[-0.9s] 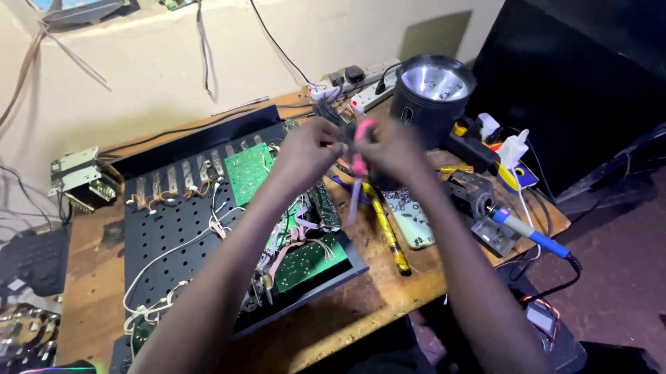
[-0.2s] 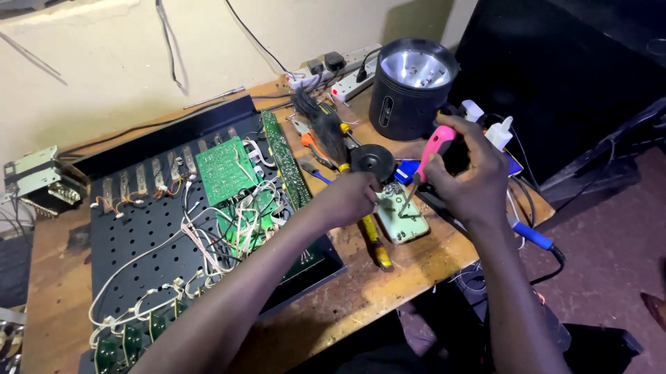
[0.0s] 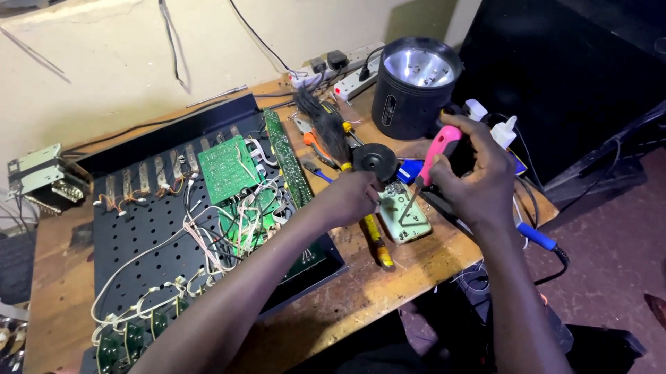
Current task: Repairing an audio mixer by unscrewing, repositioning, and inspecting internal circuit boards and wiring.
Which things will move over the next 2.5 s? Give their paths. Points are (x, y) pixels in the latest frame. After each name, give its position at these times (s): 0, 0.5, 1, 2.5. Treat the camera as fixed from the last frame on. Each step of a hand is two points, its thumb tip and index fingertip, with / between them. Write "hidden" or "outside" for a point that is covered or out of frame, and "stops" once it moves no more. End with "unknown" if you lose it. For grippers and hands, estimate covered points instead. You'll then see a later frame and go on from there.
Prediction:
pink-handled screwdriver: (428, 169) (440, 154) (429, 178) (482, 133)
left hand: (373, 206)/(378, 201) (399, 212)/(397, 209) (377, 202)/(376, 204) (393, 188)/(398, 196)
right hand: (436, 162)/(442, 122) (456, 146)/(471, 102) (437, 172)/(441, 130) (512, 127)/(538, 81)

